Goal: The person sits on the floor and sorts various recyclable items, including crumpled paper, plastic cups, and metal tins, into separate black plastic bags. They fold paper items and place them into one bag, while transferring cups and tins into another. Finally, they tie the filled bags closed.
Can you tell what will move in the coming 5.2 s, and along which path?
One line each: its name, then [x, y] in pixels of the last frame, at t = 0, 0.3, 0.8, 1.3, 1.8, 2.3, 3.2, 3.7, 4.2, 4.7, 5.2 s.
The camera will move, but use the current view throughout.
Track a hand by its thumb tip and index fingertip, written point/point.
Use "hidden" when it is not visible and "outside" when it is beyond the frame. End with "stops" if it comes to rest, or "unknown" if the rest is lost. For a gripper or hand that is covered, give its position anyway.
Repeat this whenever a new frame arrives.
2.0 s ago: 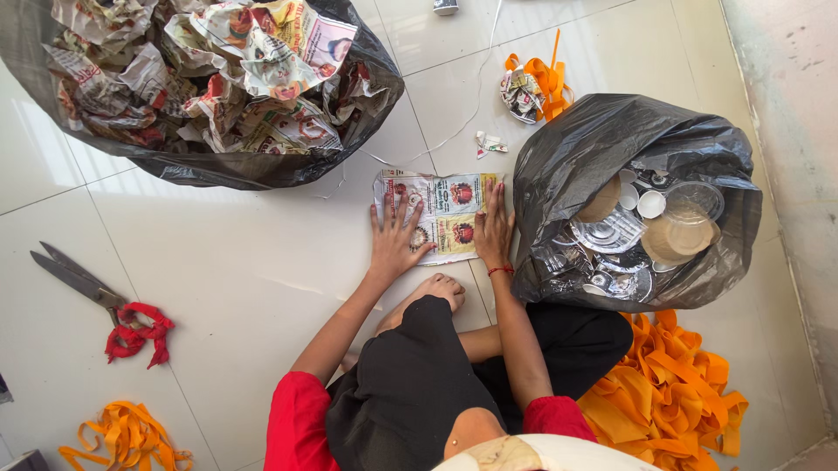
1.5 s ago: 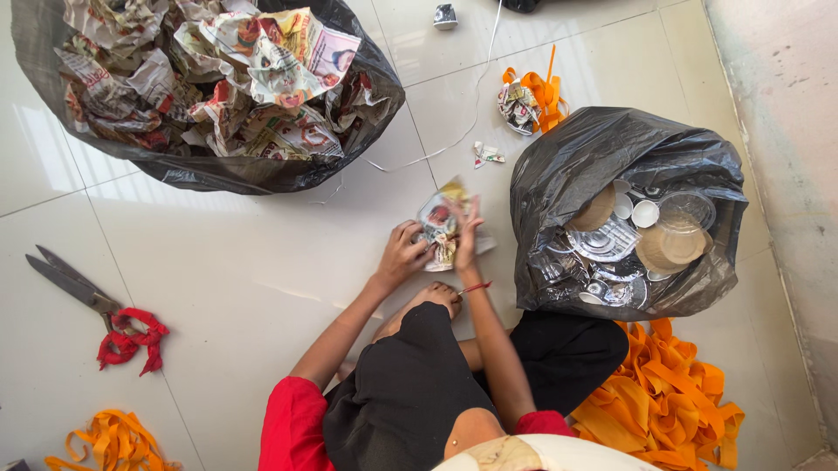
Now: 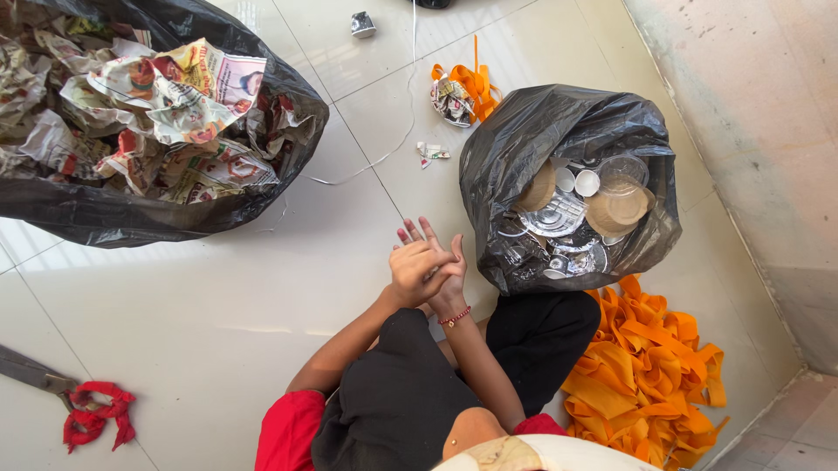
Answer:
newspaper piece with red round pictures on yellow and teal ads: hidden [429, 264] [443, 263] [419, 254] outside hidden hidden hidden hidden hidden hidden
newspaper piece with purple and orange ads: [452, 99] [452, 99] [452, 99] [452, 99] [452, 99] [452, 99] [452, 99] [442, 107] [400, 198] [428, 265] [419, 256]
left hand: [407, 296]/[405, 260] [439, 238]/[396, 224] [443, 286]/[466, 276] [425, 280]/[433, 267] [22, 158]/outside [4, 178]/outside [431, 159]/[437, 146] [427, 115]/[431, 108] [373, 184]/[374, 181] [406, 242]/[409, 240] [394, 240]/[394, 234]
right hand: [464, 234]/[419, 218] [449, 234]/[405, 223] [498, 228]/[450, 204] [472, 220]/[428, 202] [407, 218]/[361, 211] [395, 220]/[350, 220] [461, 239]/[424, 231] [468, 229]/[425, 225] [468, 233]/[440, 212] [474, 238]/[444, 229] [472, 240]/[439, 230]

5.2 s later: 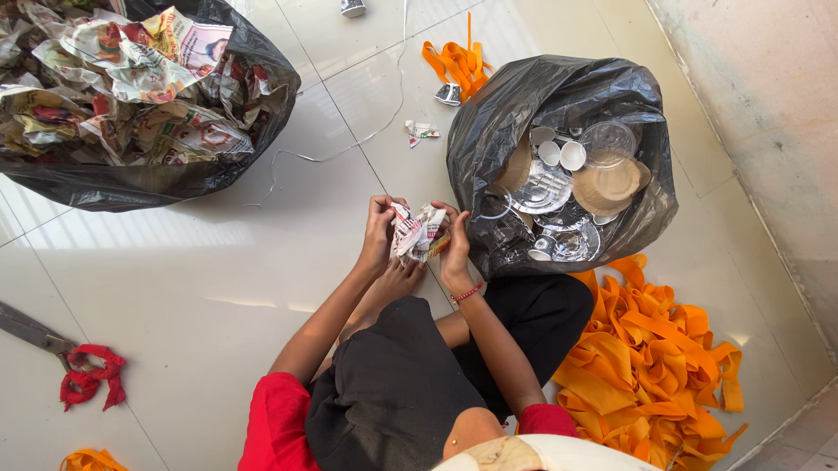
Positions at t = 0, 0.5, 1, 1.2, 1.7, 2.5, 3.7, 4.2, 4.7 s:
newspaper piece with purple and orange ads: [419, 232] [420, 273] [396, 225] [394, 218] [404, 226] [432, 239] [389, 209] [401, 208] [403, 209]
left hand: [391, 210]/[392, 205] [421, 246]/[431, 249] [358, 187]/[360, 193] [336, 181]/[339, 189] [367, 207]/[356, 195] [417, 241]/[404, 223] [377, 222]/[371, 229] [393, 231]/[383, 233] [386, 231]/[378, 233]
right hand: [470, 210]/[437, 201] [472, 211]/[448, 207] [475, 204]/[454, 207] [464, 210]/[452, 209] [441, 213]/[453, 200] [443, 212]/[449, 194] [400, 264]/[406, 243] [422, 238]/[428, 205] [424, 228]/[441, 191]

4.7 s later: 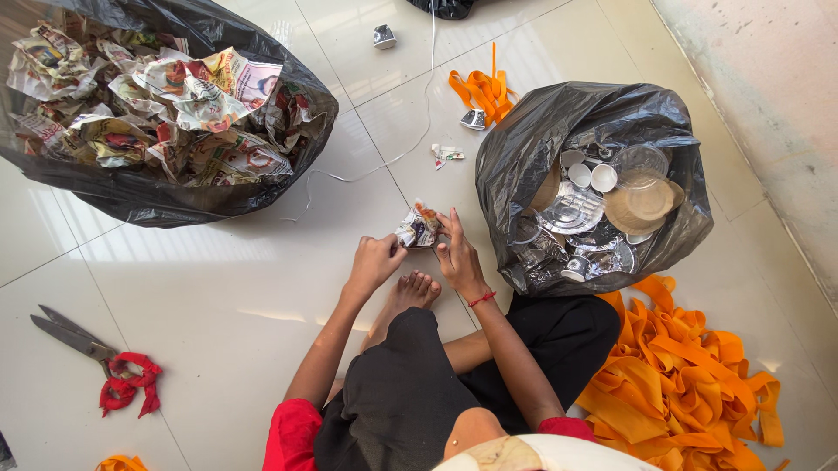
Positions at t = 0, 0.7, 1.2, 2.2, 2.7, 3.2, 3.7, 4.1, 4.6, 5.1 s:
newspaper piece with purple and orange ads: [419, 226] [426, 228] [423, 226] [408, 233] [408, 237] [408, 234] [390, 227] [399, 226] [396, 201] [407, 190]
left hand: [403, 247]/[395, 250] [394, 229]/[385, 235] [436, 243]/[416, 227] [396, 241]/[374, 229] [378, 242]/[380, 228] [376, 247]/[387, 236] [344, 231]/[336, 217] [364, 236]/[355, 216] [398, 220]/[387, 196] [415, 242]/[392, 189]
right hand: [439, 244]/[455, 209] [433, 243]/[457, 206] [419, 254]/[445, 209] [421, 244]/[453, 206] [420, 244]/[451, 208] [419, 243]/[450, 207] [420, 241]/[457, 209] [403, 256]/[412, 224] [393, 215]/[401, 185] [401, 204]/[410, 174]

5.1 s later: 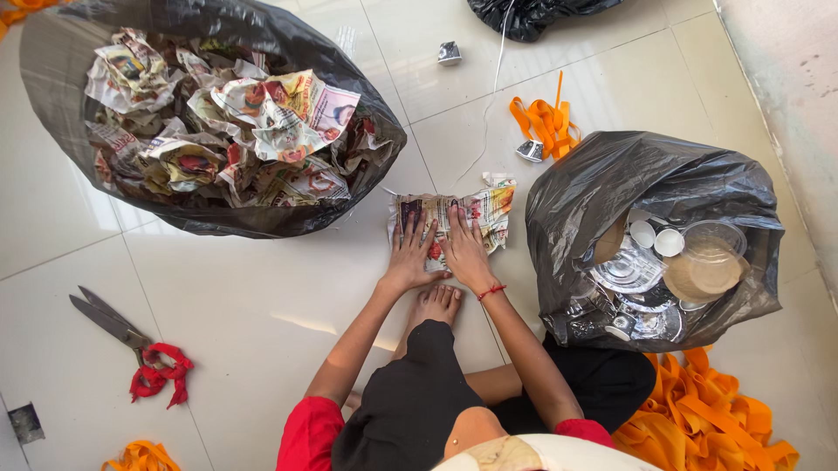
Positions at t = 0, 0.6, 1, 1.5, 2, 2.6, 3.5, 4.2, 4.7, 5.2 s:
newspaper piece with purple and orange ads: [449, 224] [451, 228] [454, 233] [453, 243] [450, 244] [447, 246] [446, 240] [465, 244] [445, 272] [444, 264]
left hand: [450, 277]/[433, 220] [445, 266]/[435, 224] [440, 264]/[438, 229] [482, 236]/[481, 215] [439, 227]/[438, 202] [394, 226]/[387, 205] [441, 239]/[422, 208] [452, 268]/[451, 263] [442, 258]/[435, 233] [440, 253]/[437, 222]
right hand: [441, 238]/[454, 208] [447, 226]/[456, 197] [485, 225]/[500, 197] [485, 243]/[506, 216] [481, 242]/[503, 215] [465, 235]/[489, 209] [488, 216]/[507, 191] [466, 244]/[479, 216] [451, 269]/[464, 246] [436, 251]/[449, 224]

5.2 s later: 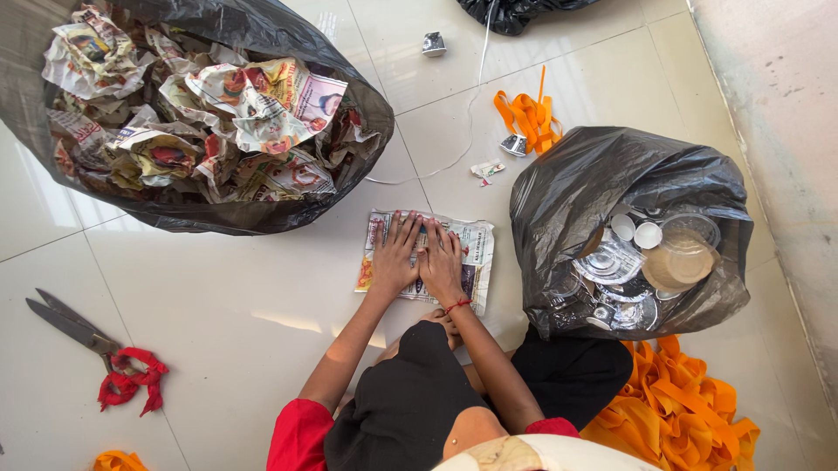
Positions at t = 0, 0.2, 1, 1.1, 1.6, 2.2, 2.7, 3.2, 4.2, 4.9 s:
newspaper piece with purple and orange ads: [426, 260] [425, 259] [427, 257] [428, 257] [441, 245] [459, 265] [442, 270] [443, 279] [477, 276] [316, 231]
left hand: [422, 249]/[419, 218] [422, 249]/[418, 216] [424, 253]/[410, 214] [424, 252]/[404, 212] [420, 242]/[410, 236] [459, 283]/[450, 275] [445, 251]/[437, 241] [452, 262]/[450, 255] [486, 333]/[489, 294] [273, 229]/[300, 235]
right hand: [418, 248]/[431, 220] [417, 241]/[431, 213] [474, 238]/[496, 213] [475, 236]/[495, 213] [452, 245]/[469, 221] [516, 251]/[468, 235] [486, 264]/[460, 253] [457, 265]/[422, 259] [510, 239]/[475, 219] [487, 245]/[429, 214]

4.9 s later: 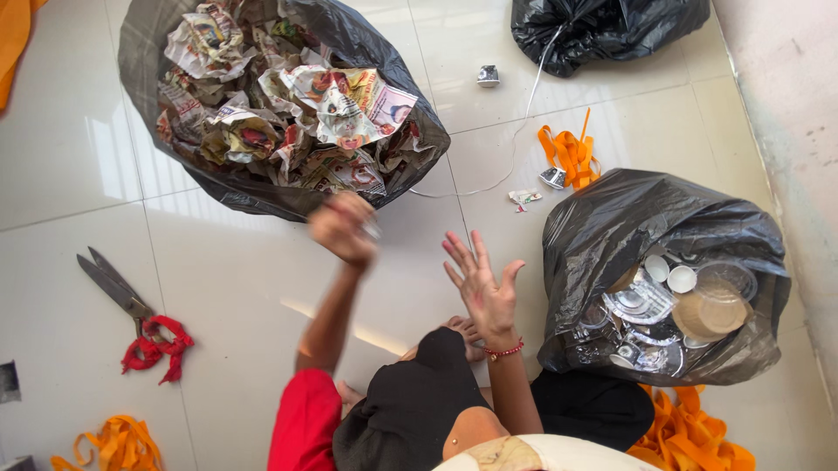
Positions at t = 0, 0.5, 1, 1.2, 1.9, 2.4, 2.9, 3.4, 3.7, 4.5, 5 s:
newspaper piece with purple and orange ads: [365, 228] [305, 159] [233, 78] [241, 111] [241, 111] [241, 111] [241, 111] [241, 111] [241, 111] hidden hidden
clear plastic container: hidden hidden hidden hidden [360, 27] [418, 74] [481, 124] [496, 271] [513, 320] [741, 406] hidden
black plastic bag of cups and foil plates: [664, 277] [664, 277] [664, 277] [664, 277] [664, 277] [664, 277] [664, 277] [664, 277] [664, 277] [639, 284] [632, 280]
left hand: [335, 217]/[354, 227] [222, 74]/[212, 63] [268, 51]/[257, 58] [419, 135]/[430, 118] [428, 57]/[394, 42] [400, 50]/[382, 18] [492, 120]/[473, 103] [487, 250]/[487, 240] [503, 277]/[508, 279] [570, 296]/[573, 286] [597, 243]/[584, 254]
right hand: [527, 262]/[472, 228] [527, 253]/[468, 227] [526, 252]/[472, 232] [549, 234]/[497, 214] [491, 83]/[476, 75] [474, 105]/[475, 91] [525, 145]/[500, 128] [508, 283]/[490, 256] [514, 329]/[499, 291] [685, 394]/[696, 381] [593, 289]/[591, 267]

